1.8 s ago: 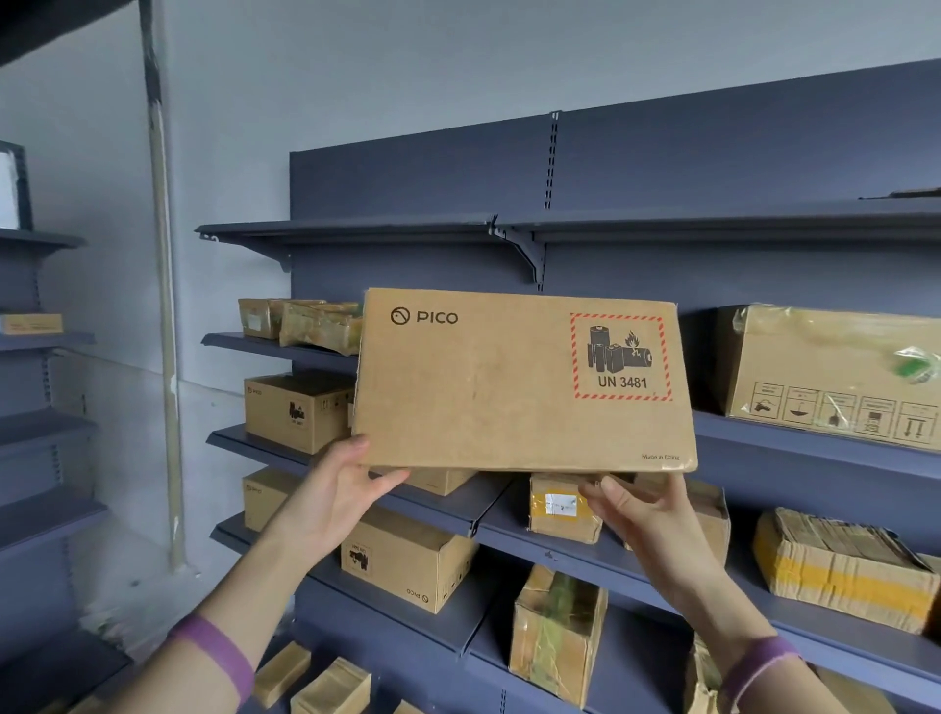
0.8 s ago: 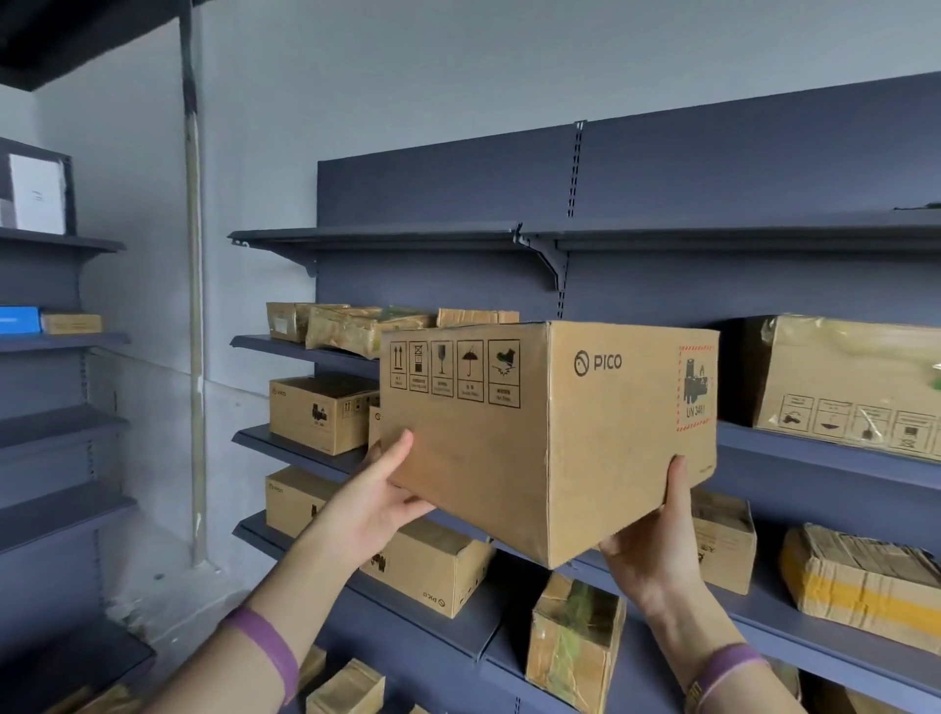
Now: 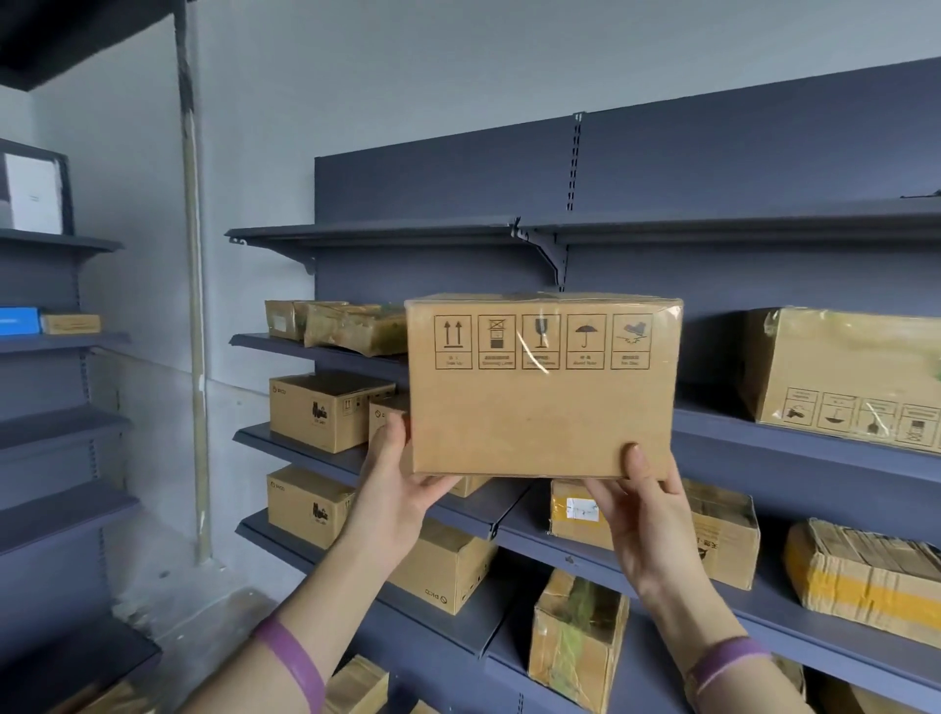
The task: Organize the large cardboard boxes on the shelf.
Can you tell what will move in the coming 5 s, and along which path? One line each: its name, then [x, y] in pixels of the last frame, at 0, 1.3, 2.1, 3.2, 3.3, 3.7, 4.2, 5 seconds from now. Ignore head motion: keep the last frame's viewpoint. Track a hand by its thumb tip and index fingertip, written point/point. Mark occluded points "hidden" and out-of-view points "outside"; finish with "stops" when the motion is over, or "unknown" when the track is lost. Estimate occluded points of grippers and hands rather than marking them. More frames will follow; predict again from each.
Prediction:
large PICO cardboard box: [543, 386] [544, 362] [494, 401] [594, 386] [588, 388] [568, 379] [628, 395] [661, 359]
left hand: [402, 410]/[420, 409] [470, 470]/[459, 426] [468, 439]/[461, 416] [437, 419]/[469, 420] [493, 422]/[481, 419] [497, 406]/[505, 404] [505, 384]/[529, 394] [481, 397]/[496, 399]
right hand: [627, 453]/[622, 427] [631, 448]/[616, 433] [605, 449]/[559, 440] [656, 451]/[683, 464] [648, 454]/[684, 467] [722, 458]/[701, 448] [761, 448]/[704, 432] [619, 373]/[625, 392]

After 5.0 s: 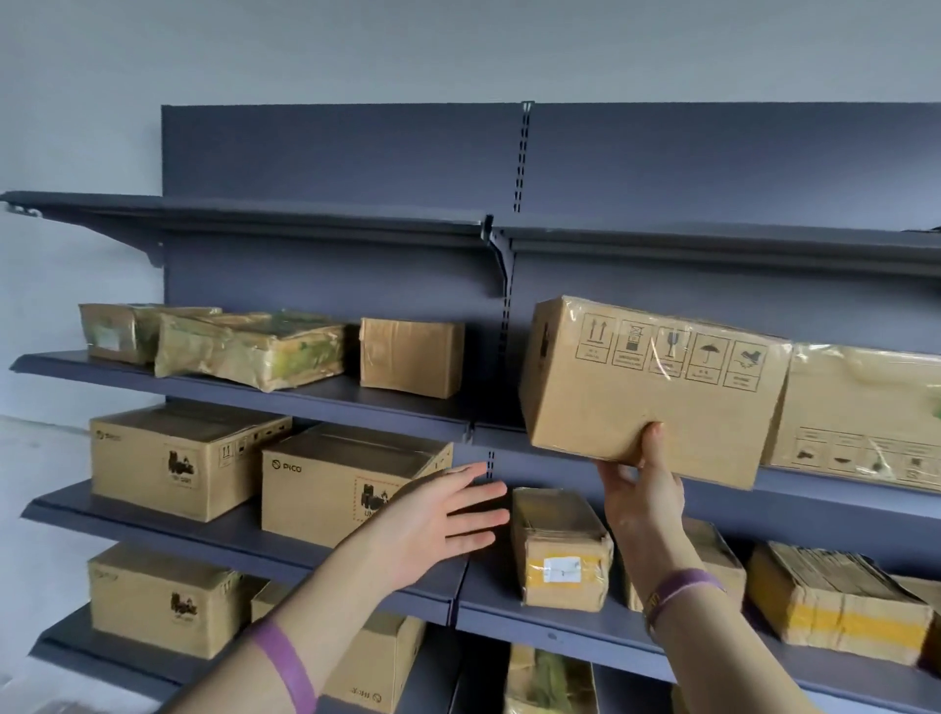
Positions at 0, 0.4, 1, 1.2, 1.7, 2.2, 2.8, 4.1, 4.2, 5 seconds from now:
large PICO cardboard box: [651, 392] [606, 389] stops
small creased brown cardboard box: [412, 358] [412, 358] [412, 358] [412, 358] [412, 358] [394, 349] [389, 338] [320, 354] [334, 354] [383, 326]
left hand: [478, 467]/[490, 463] [464, 443]/[474, 427] [527, 438]/[526, 405] [497, 421]/[504, 397] [384, 367]/[384, 347] [387, 364]/[372, 350] [361, 349]/[362, 333] [310, 360]/[328, 353] [311, 357]/[338, 349] [355, 324]/[362, 330]
right hand: [649, 422]/[645, 442] [590, 407]/[597, 432] [608, 409]/[579, 452] [553, 408]/[533, 438] [448, 375]/[453, 362] [433, 376]/[458, 367] [449, 365]/[458, 351] [378, 385]/[414, 359] [394, 373]/[433, 352] [407, 339]/[456, 339]

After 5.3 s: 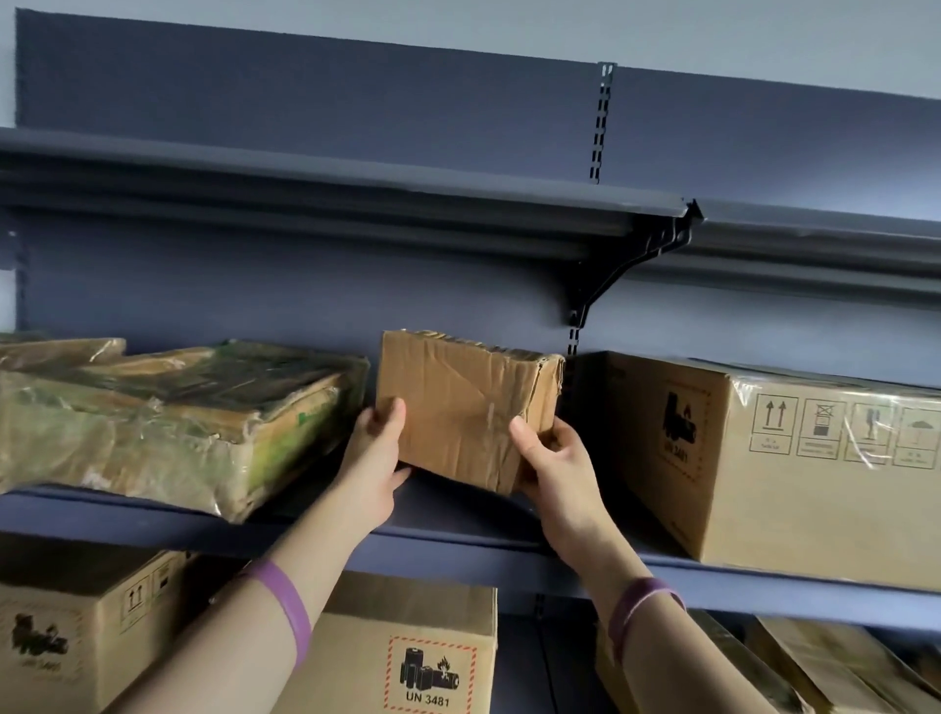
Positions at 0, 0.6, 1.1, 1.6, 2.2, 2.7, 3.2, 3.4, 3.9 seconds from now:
small creased brown cardboard box: [468, 409] [437, 392] [488, 421] [485, 407] [479, 405] [475, 412] [474, 412] [472, 414] [476, 405]
left hand: [402, 395]/[384, 401] [467, 415]/[433, 389] [426, 408]/[424, 389] [388, 397]/[397, 385] [423, 390]/[409, 381] [399, 369]/[383, 386] [420, 440]/[404, 418] [416, 436]/[398, 401] [396, 381]/[397, 393]
right hand: [506, 418]/[516, 412] [441, 485]/[480, 422] [501, 431]/[572, 396] [504, 433]/[561, 411] [534, 402]/[551, 400] [511, 442]/[542, 407] [522, 419]/[549, 403] [521, 439]/[546, 393] [524, 415]/[545, 401]

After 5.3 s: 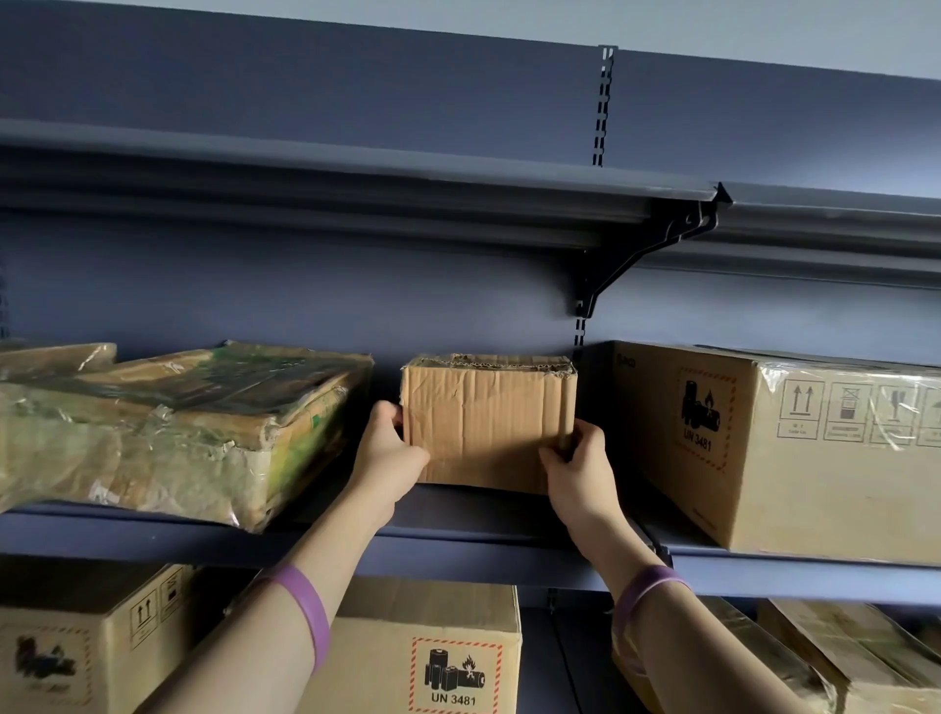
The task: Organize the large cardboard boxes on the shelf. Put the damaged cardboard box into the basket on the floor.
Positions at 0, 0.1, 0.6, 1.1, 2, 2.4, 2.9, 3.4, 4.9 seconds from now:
small creased brown cardboard box: [488, 424] [490, 426] [496, 429] [470, 437] stops
crumpled taped box with green tree print: [182, 433] [182, 433] [182, 433] [182, 433] [95, 441] outside outside [10, 409] outside
left hand: [418, 452]/[411, 421] [419, 456]/[411, 426] [430, 446]/[408, 404] [149, 449]/[113, 402] outside outside outside outside outside
right hand: [546, 447]/[568, 421] [548, 450]/[569, 427] [552, 445]/[584, 398] [282, 460]/[335, 399] [110, 474]/[215, 394] outside/[130, 356] [236, 388]/[279, 400] [241, 404]/[251, 392] [150, 437]/[91, 427]

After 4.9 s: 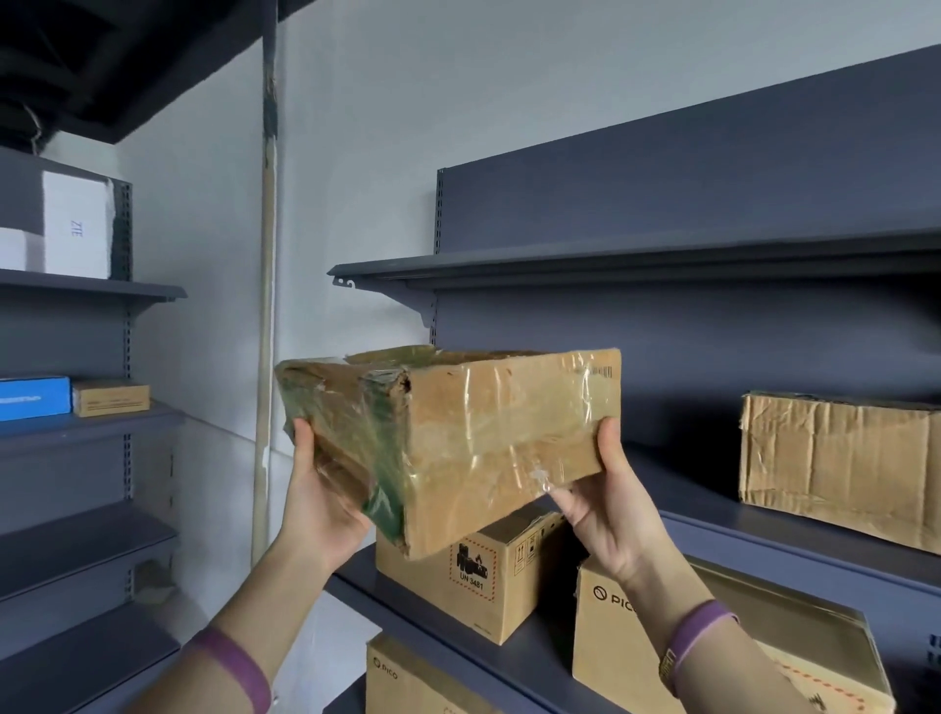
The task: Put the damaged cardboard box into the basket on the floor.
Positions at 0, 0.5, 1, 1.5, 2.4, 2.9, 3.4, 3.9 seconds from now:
crumpled taped box with green tree print: [453, 442] [463, 394] [453, 390] [357, 389] [461, 425] [456, 426] [446, 413] [441, 402]
left hand: [300, 415]/[364, 407] [320, 437]/[383, 415] [322, 431]/[344, 387] [251, 413]/[277, 409] [286, 371]/[347, 392] [320, 399]/[338, 408] [307, 445]/[337, 414] [278, 407]/[309, 402]
right hand: [600, 424]/[554, 417] [576, 404]/[542, 393] [554, 417]/[533, 397] [557, 430]/[532, 420] [585, 431]/[594, 421] [656, 419]/[582, 435] [580, 412]/[564, 415] [561, 441]/[552, 418]

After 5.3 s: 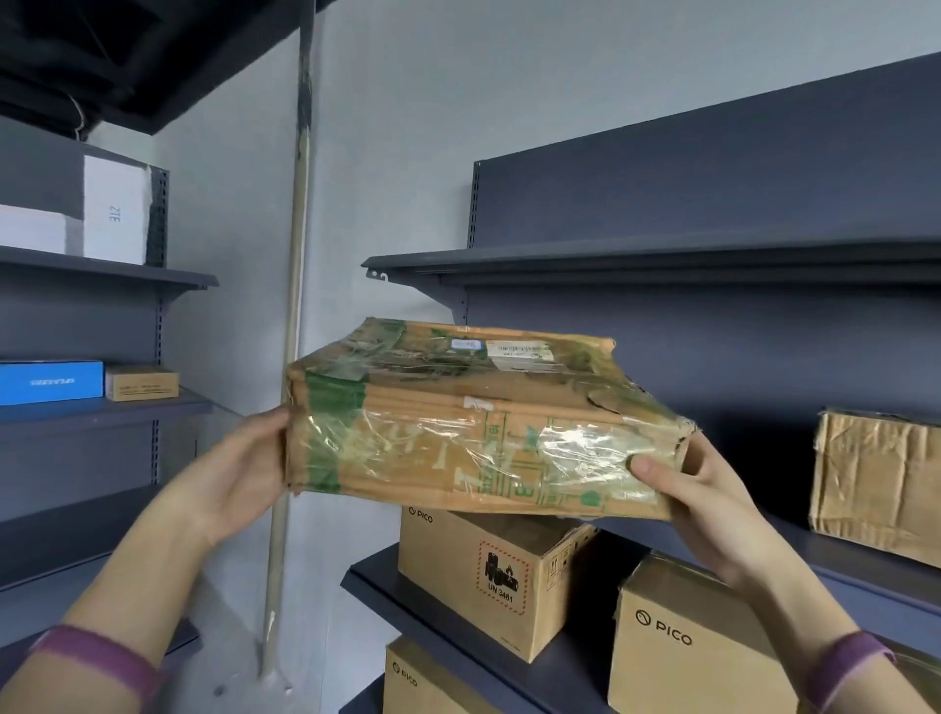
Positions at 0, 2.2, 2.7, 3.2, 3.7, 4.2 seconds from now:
crumpled taped box with green tree print: [485, 423] outside hidden hidden hidden hidden

